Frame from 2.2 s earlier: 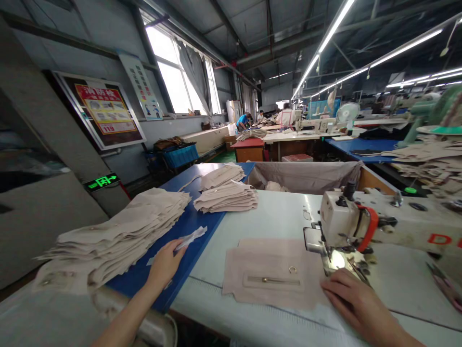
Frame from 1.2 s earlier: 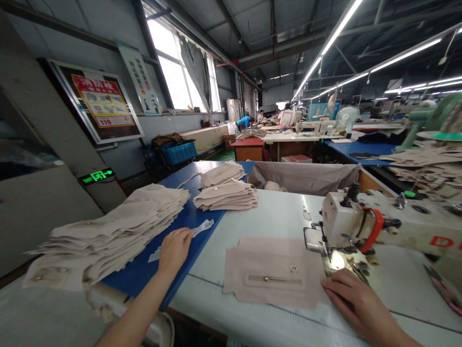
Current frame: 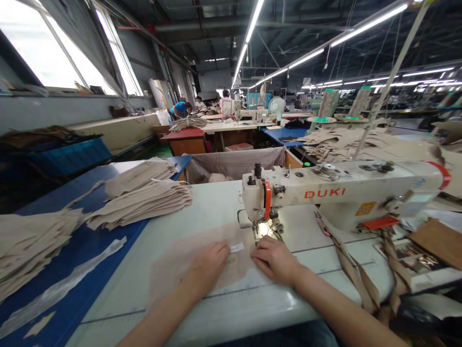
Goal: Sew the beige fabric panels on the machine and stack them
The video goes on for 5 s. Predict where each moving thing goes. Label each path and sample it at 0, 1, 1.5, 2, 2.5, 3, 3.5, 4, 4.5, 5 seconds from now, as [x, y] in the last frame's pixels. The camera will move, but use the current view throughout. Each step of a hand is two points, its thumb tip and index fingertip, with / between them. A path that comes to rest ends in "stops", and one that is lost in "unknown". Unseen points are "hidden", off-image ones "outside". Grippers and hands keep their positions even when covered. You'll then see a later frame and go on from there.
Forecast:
beige fabric panel with zipper: [199, 270] [200, 268] [202, 267] [203, 265] [202, 265] [201, 266] [207, 256] [207, 257] [208, 252] [208, 252]
small white label: [236, 248] [253, 245] [254, 246] [254, 245] hidden hidden hidden hidden hidden hidden
left hand: [223, 254]/[231, 255] [245, 247]/[251, 250] [247, 246]/[253, 249] [245, 244]/[253, 246] [245, 246]/[254, 246] [248, 253]/[254, 245] [251, 247]/[257, 237] [252, 250]/[258, 240] [253, 243]/[259, 235] [253, 242]/[259, 234]
right hand: [254, 258]/[254, 263] [256, 257]/[257, 261] [255, 256]/[256, 260] [256, 256]/[256, 260] [258, 248]/[257, 251] [256, 246]/[257, 250] [260, 239]/[259, 241] [261, 239]/[261, 244] stops

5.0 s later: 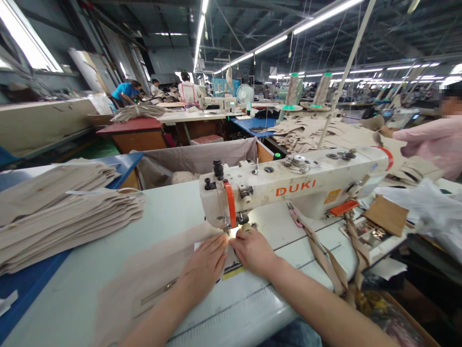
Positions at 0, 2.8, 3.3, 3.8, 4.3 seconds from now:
beige fabric panel with zipper: [166, 279] [33, 229] stops
right hand: [233, 246]/[235, 251] [233, 267]/[232, 258] stops

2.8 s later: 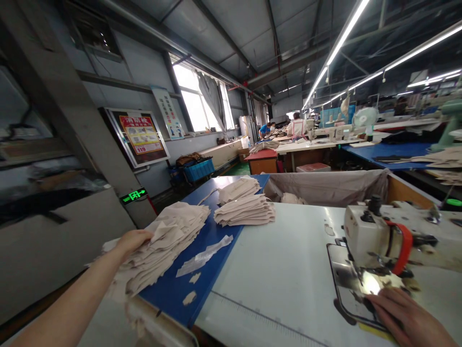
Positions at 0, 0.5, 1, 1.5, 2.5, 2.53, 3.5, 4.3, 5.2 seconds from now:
beige fabric panel with zipper: hidden [149, 235] [148, 235] [141, 224] [289, 299] [289, 299] [297, 286] stops
right hand: [373, 309]/[364, 298] [374, 308]/[365, 298] [374, 307]/[366, 297] [373, 308]/[364, 296] [375, 294]/[363, 290] [376, 295]/[363, 289] [364, 316]/[354, 312] [364, 315]/[352, 309] [364, 314]/[354, 312]

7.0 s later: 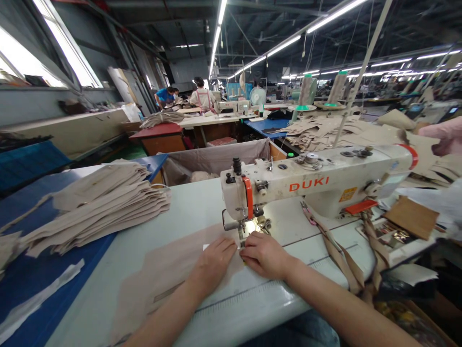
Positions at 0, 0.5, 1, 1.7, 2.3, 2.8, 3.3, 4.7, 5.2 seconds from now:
beige fabric panel with zipper: [179, 280] [178, 276] [179, 277] [183, 272] [190, 257] [191, 258] [193, 252] [91, 203] [88, 208]
left hand: [230, 249]/[237, 252] [229, 249]/[238, 249] [229, 250]/[239, 248] [238, 254]/[245, 243] [240, 244]/[247, 234] [241, 243]/[246, 234] [240, 234]/[243, 229] [88, 206]/[96, 198] outside
right hand: [243, 258]/[243, 261] [242, 257]/[243, 260] [242, 253]/[241, 253] [246, 245]/[247, 249] [247, 237]/[249, 243] [248, 237]/[250, 242] [249, 237]/[251, 243] [250, 246]/[245, 251] unknown

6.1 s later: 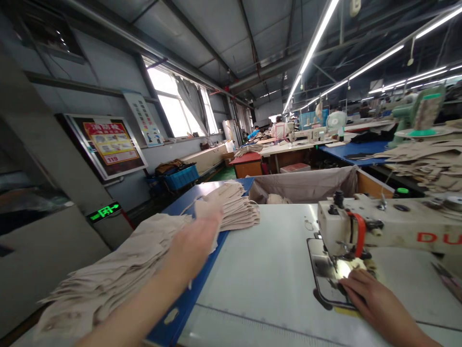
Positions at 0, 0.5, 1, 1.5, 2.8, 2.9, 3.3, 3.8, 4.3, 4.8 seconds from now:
beige fabric panel with zipper: [199, 227] [274, 290] [269, 284] [278, 287] [278, 287] [278, 287] [274, 284] [270, 283] [267, 283] [267, 281]
long white label backing strip: [212, 244] [212, 244] [212, 244] [189, 265] [188, 264] [206, 252] stops
small white label: hidden hidden hidden hidden [195, 253] [197, 251] [306, 269] [326, 278] stops
left hand: [208, 230]/[220, 219] [309, 295]/[307, 277] [304, 283]/[300, 264] [201, 257]/[203, 255] [191, 257]/[193, 260] [193, 255]/[195, 257] [298, 272]/[302, 273] [317, 279]/[325, 285] stops
right hand: [343, 284]/[337, 285] [343, 279]/[341, 286] [337, 297]/[337, 304] [338, 301]/[335, 307] [338, 299]/[333, 304] [338, 297]/[333, 303] [338, 293]/[336, 299] stops

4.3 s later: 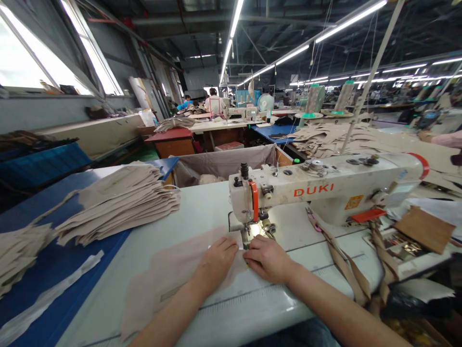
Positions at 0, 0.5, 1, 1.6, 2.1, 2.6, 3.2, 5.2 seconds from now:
beige fabric panel with zipper: [182, 280] [181, 278] [182, 279] [192, 270] [194, 262] [196, 262] [198, 254] [120, 202]
left hand: [233, 252]/[240, 253] [233, 252]/[240, 253] [234, 256]/[241, 250] [244, 254]/[249, 244] [245, 247]/[252, 238] [246, 245]/[251, 236] [244, 236]/[248, 231] outside
right hand: [247, 260]/[247, 264] [246, 260]/[247, 263] [245, 256]/[243, 253] [251, 248]/[252, 251] [252, 241]/[252, 243] [253, 241]/[252, 243] [254, 241]/[255, 246] unknown

